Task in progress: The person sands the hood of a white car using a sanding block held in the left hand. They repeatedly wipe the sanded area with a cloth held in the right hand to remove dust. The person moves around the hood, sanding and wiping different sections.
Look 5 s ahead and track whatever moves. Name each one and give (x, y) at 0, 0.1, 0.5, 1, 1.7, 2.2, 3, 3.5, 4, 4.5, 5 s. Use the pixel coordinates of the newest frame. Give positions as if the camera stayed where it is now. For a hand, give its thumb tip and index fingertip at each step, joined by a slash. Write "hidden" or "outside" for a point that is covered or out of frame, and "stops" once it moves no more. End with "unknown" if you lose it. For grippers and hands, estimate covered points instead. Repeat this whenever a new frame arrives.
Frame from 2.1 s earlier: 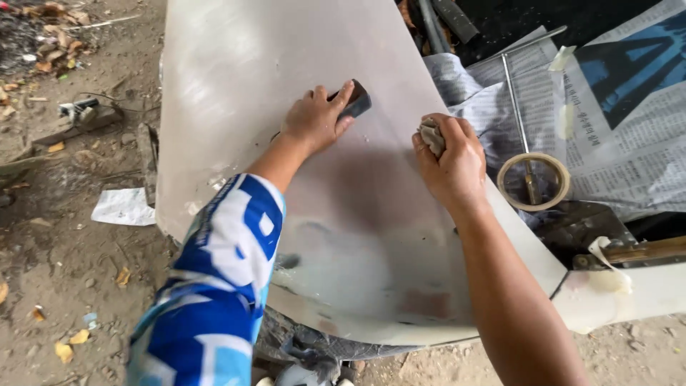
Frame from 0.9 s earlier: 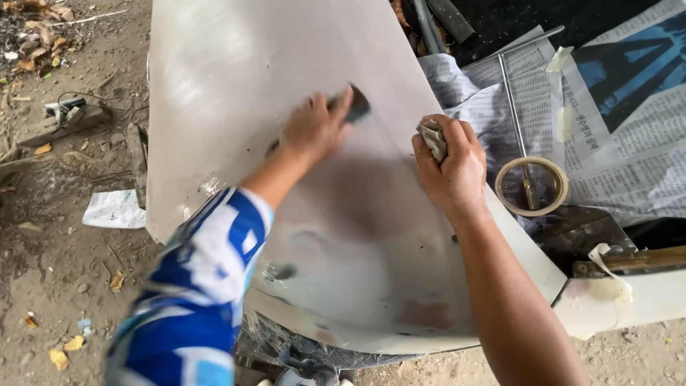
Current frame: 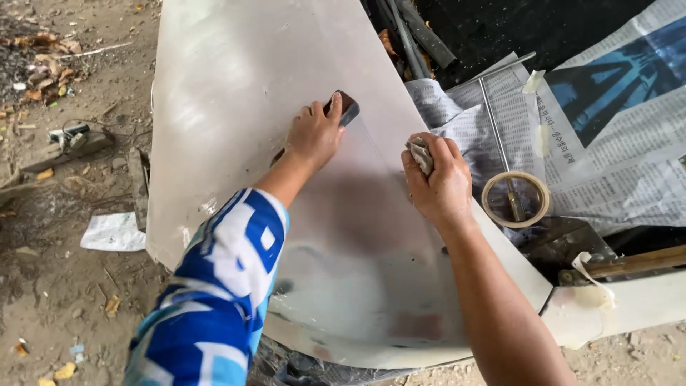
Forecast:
dark sanding block: (319, 129) (336, 159) (333, 145) (353, 186) (317, 130) (317, 154) (259, 162) (237, 167) (253, 161) (277, 174) (315, 231)
crumpled grey cloth: (420, 155) (422, 149) (424, 151) (425, 148) (428, 150) (419, 148) (406, 160) (397, 171) (398, 165) (395, 170) (406, 167)
left hand: (343, 132)/(340, 96) (353, 157)/(355, 120) (354, 151)/(355, 113) (366, 183)/(365, 149) (347, 139)/(344, 105) (335, 185)/(341, 147) (288, 174)/(277, 139) (265, 168)/(245, 137) (281, 176)/(262, 141) (299, 173)/(287, 137) (336, 216)/(337, 178)
right hand: (408, 151)/(417, 135) (408, 151)/(416, 135) (409, 149)/(418, 134) (411, 150)/(419, 134) (415, 146)/(425, 131) (402, 156)/(412, 140) (392, 165)/(399, 148) (383, 175)/(391, 154) (384, 179)/(392, 157) (382, 179)/(389, 157) (393, 169)/(399, 151)

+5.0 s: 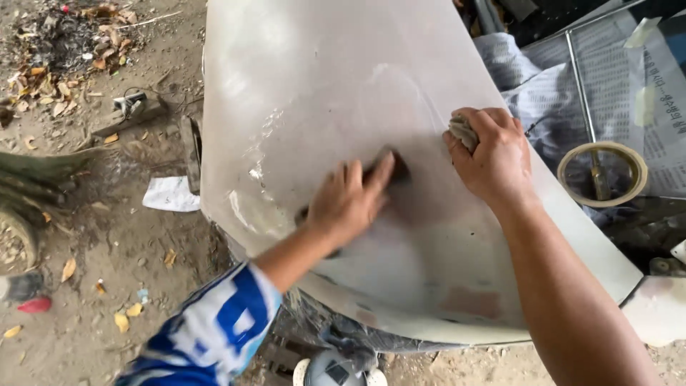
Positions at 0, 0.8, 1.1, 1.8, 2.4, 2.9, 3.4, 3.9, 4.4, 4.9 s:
dark sanding block: (357, 197) (353, 146) (287, 168) (290, 219) (267, 200) (271, 168) (312, 230) (262, 189) (244, 187) (255, 208)
crumpled grey cloth: (463, 133) (464, 133) (448, 147) (455, 146) (451, 152) (458, 149) (368, 184) (348, 189) stops
left hand: (379, 184)/(384, 143) (377, 144)/(374, 104) (317, 173)/(304, 137) (312, 205)/(292, 167) (286, 191)/(269, 158) (297, 172)/(278, 138) (343, 227)/(336, 188) (285, 187)/(269, 160) (262, 180)/(237, 159) (267, 198)/(241, 178)
right hand: (448, 135)/(457, 115) (448, 141)/(456, 122) (437, 151)/(445, 130) (436, 154)/(444, 131) (436, 159)/(445, 133) (430, 173)/(450, 134) (363, 189)/(357, 175) (342, 200)/(340, 183) (342, 195)/(341, 178) (343, 192)/(342, 177)

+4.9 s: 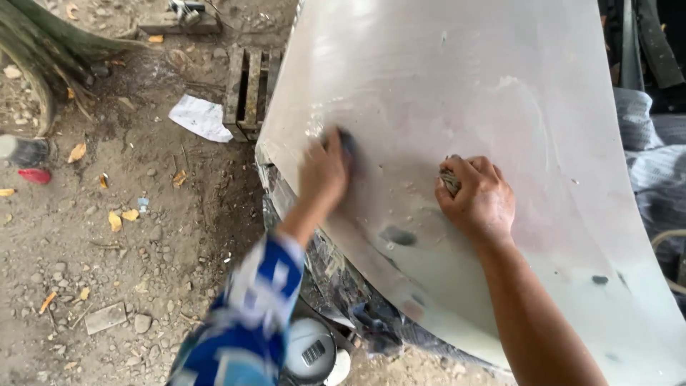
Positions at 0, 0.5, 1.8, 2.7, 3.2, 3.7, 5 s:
dark sanding block: (332, 167) (341, 214) (326, 223) (365, 228) (392, 241) (384, 210) (360, 228)
crumpled grey cloth: (450, 179) (454, 181) (453, 179) (458, 174) (461, 171) (486, 170) (490, 171)
left hand: (348, 162)/(330, 134) (348, 192)/(332, 162) (332, 203)/(316, 173) (374, 216)/(361, 182) (413, 235)/(415, 198) (411, 205)/(420, 172) (390, 217)/(380, 218)
right hand: (442, 183)/(446, 169) (444, 183)/(449, 169) (441, 180)/(447, 168) (447, 177)/(453, 164) (451, 174)/(457, 160) (473, 165)/(482, 150) (477, 169)/(487, 155)

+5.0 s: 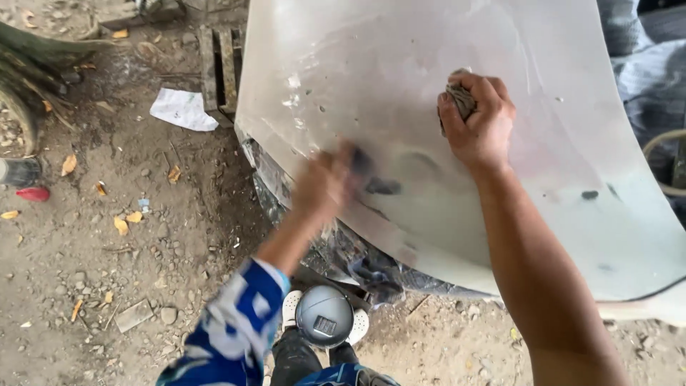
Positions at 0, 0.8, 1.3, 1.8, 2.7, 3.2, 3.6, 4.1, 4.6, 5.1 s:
dark sanding block: (339, 182) (411, 230) (355, 219) (331, 198) (320, 186) (290, 170) (295, 178) (290, 179) (307, 184) (344, 203)
crumpled grey cloth: (460, 100) (468, 121) (467, 122) (465, 127) (381, 173) (481, 178) (470, 173) (472, 173) (469, 172) (465, 174)
left hand: (367, 165)/(359, 170) (434, 209)/(434, 191) (352, 196)/(309, 177) (311, 173)/(280, 173) (309, 175)/(283, 174) (279, 159)/(261, 162) (284, 166)/(262, 173) (278, 171)/(263, 177) (297, 167)/(267, 167) (338, 182)/(306, 155)
right hand: (447, 100)/(455, 82) (458, 128)/(459, 105) (456, 127)/(460, 109) (452, 129)/(456, 111) (380, 174)/(382, 157) (473, 181)/(485, 170) (461, 177)/(468, 162) (467, 177)/(474, 162) (463, 177)/(468, 162) (457, 174)/(463, 159)

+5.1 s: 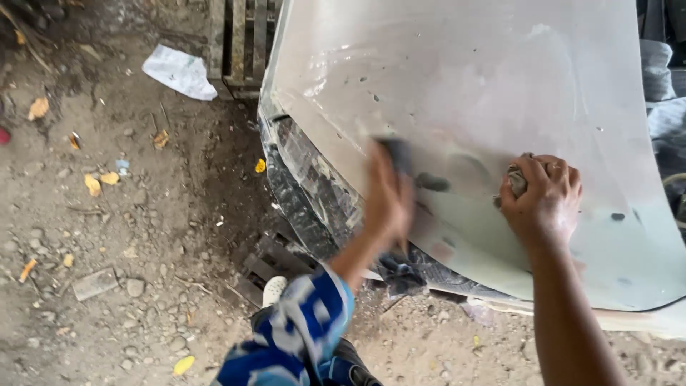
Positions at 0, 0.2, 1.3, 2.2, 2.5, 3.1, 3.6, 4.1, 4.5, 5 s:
dark sanding block: (396, 191) (388, 179) (306, 101) (302, 116) (372, 180) (259, 161) (264, 164) (366, 190) (366, 183) (420, 225)
crumpled grey cloth: (517, 180) (523, 183) (500, 192) (491, 188) (489, 191) (367, 158) (280, 135) (339, 122) (359, 121) (420, 139)
left hand: (393, 170)/(364, 139) (401, 170)/(379, 134) (321, 94)/(312, 55) (329, 112)/(324, 71) (379, 191)/(397, 151) (261, 160)/(287, 162) (259, 139)/(290, 151) (318, 130)/(356, 121) (347, 129)/(355, 119) (413, 144)/(419, 139)
right hand: (509, 179)/(518, 166) (513, 183)/(524, 171) (491, 195)/(501, 185) (478, 198)/(486, 186) (478, 192)/(490, 183) (257, 180)/(290, 171) (245, 150)/(282, 182) (363, 177)/(386, 214) (369, 179)/(391, 204) (416, 209)/(440, 248)

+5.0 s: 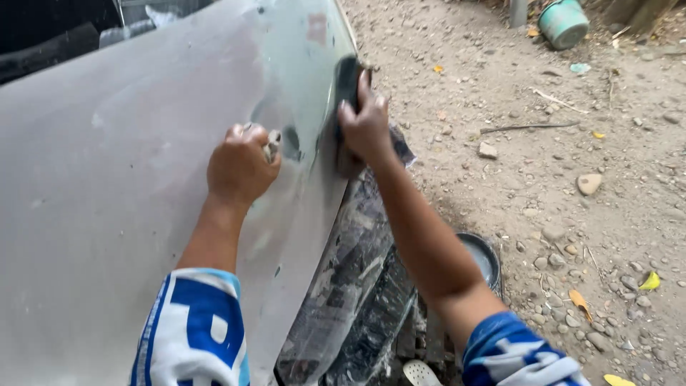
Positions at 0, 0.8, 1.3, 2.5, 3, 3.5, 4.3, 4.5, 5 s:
dark sanding block: (352, 116) (345, 107) (331, 119) (342, 127) (341, 159) (308, 227) (308, 245) (312, 238) (318, 203)
crumpled grey cloth: (266, 144) (233, 137) (221, 155) (221, 149) (227, 155) (227, 155) (227, 147) (227, 153) (242, 168)
left hand: (273, 150)/(266, 145) (249, 156)/(235, 135) (236, 174)/(217, 152) (236, 171)/(217, 151) (241, 171)/(224, 150) (241, 170)/(223, 151) (239, 166)/(218, 128) (248, 175)/(223, 133) (251, 174)/(249, 162)
right hand: (338, 123)/(363, 89) (331, 116)/(353, 79) (322, 121)/(340, 78) (327, 132)/(349, 98) (329, 155)/(348, 125) (307, 214)/(336, 175) (309, 231)/(342, 195) (307, 237)/(332, 198) (301, 214)/(323, 172)

